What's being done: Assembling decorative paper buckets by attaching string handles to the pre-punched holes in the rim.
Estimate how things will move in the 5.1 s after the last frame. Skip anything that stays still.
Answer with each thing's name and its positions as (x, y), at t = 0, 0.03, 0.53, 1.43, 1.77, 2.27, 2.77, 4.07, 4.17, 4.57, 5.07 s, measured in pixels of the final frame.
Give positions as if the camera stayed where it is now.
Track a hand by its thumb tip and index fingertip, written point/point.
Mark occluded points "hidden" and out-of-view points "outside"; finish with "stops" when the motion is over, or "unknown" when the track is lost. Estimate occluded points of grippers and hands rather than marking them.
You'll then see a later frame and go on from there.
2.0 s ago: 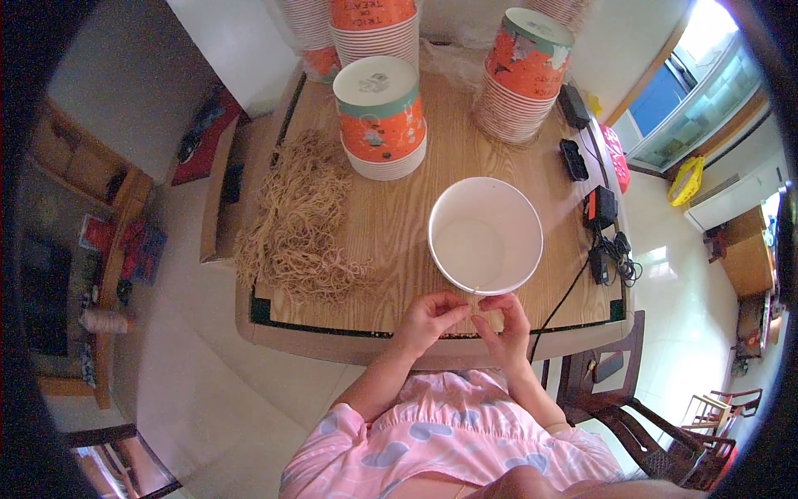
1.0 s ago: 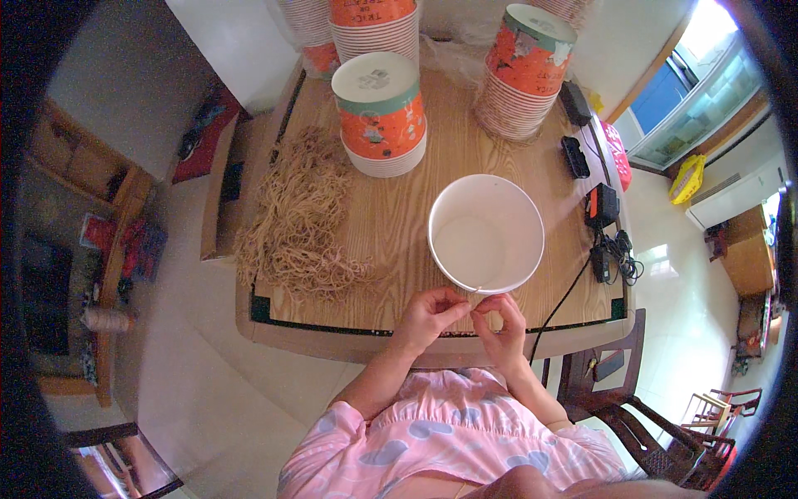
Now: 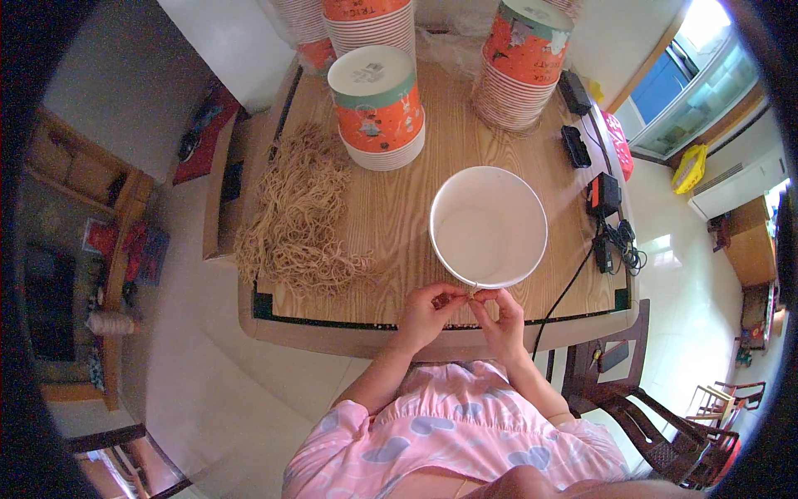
paper bucket with white interior: (489, 227) (489, 227) (477, 225) stops

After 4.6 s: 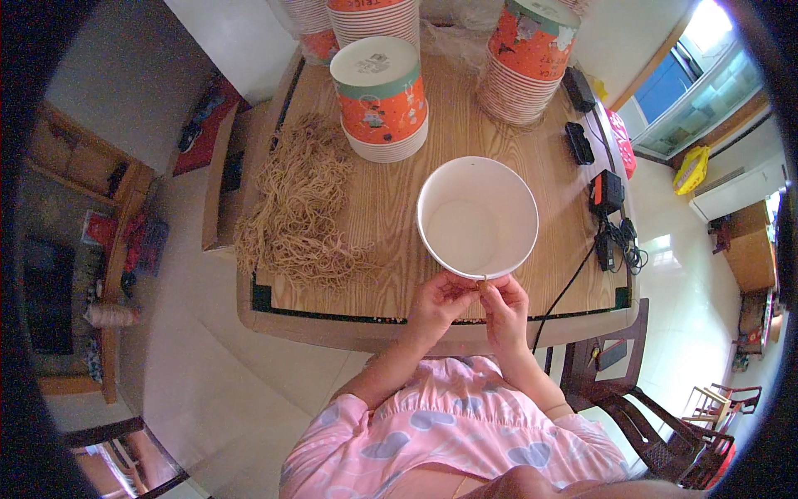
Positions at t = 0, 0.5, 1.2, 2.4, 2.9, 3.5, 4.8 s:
paper bucket with white interior: (478, 217) (479, 217) (477, 219) (480, 215) (480, 216) (486, 217) (499, 221)
right hand: (486, 286)/(484, 289) (485, 286)/(484, 287) (485, 285)/(483, 284) (493, 286)/(486, 287) (484, 294)/(485, 292) (485, 297)/(489, 291) (487, 305)/(489, 302)

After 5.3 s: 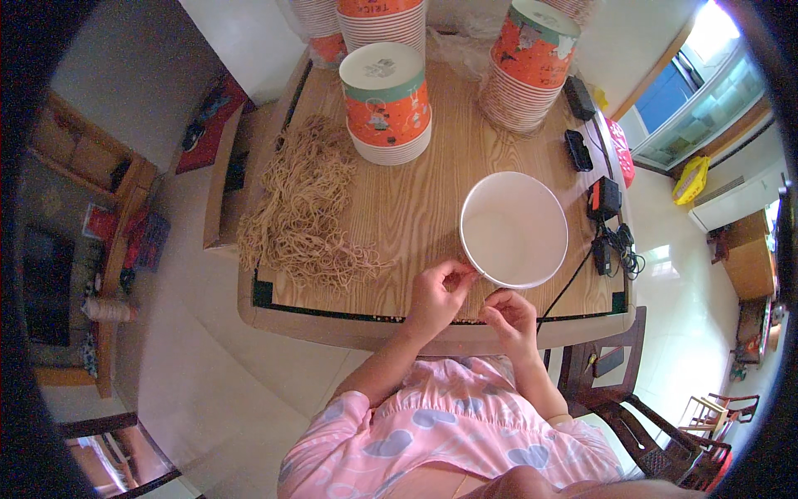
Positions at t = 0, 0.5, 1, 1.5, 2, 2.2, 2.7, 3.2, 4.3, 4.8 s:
piece of tan twine: (484, 286) (484, 286) (487, 286) (486, 282) (493, 285) (493, 286) (498, 294) (492, 296) (486, 288) (480, 288)
left hand: (471, 274)/(468, 272) (476, 286)/(471, 283) (481, 273)/(479, 275) (476, 275)/(472, 267) (486, 285)/(485, 279) (487, 284)/(486, 278) (493, 292)/(497, 286) (486, 287)/(487, 284) (484, 276)/(484, 275) (485, 269)/(483, 268)

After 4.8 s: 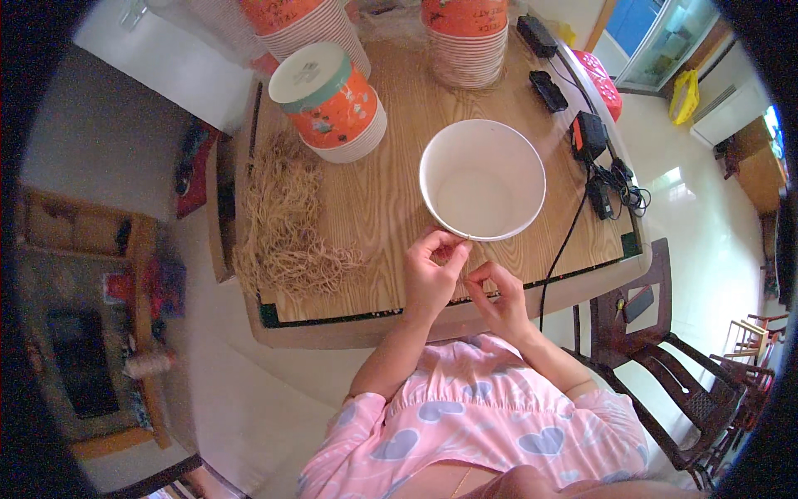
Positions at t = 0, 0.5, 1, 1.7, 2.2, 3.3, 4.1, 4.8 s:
paper bucket with white interior: (481, 181) (467, 188) (422, 207) (423, 229) (431, 227) (476, 206) stops
piece of tan twine: (466, 264) (495, 280) (528, 278) (458, 298) (500, 287) (503, 260) (445, 253) (417, 219)
left hand: (466, 245)/(464, 243) (432, 245)/(429, 247) (377, 258)/(373, 262) (417, 305)/(415, 301) (382, 213)/(374, 188) (459, 293)/(450, 270) (434, 255)/(431, 253) (397, 227)/(395, 217)
right hand: (471, 287)/(474, 282) (583, 341)/(585, 333) (690, 283)/(685, 295) (497, 261)/(493, 253) (542, 254)/(546, 251) (484, 293)/(465, 267) (454, 266)/(453, 249) (435, 223)/(435, 216)

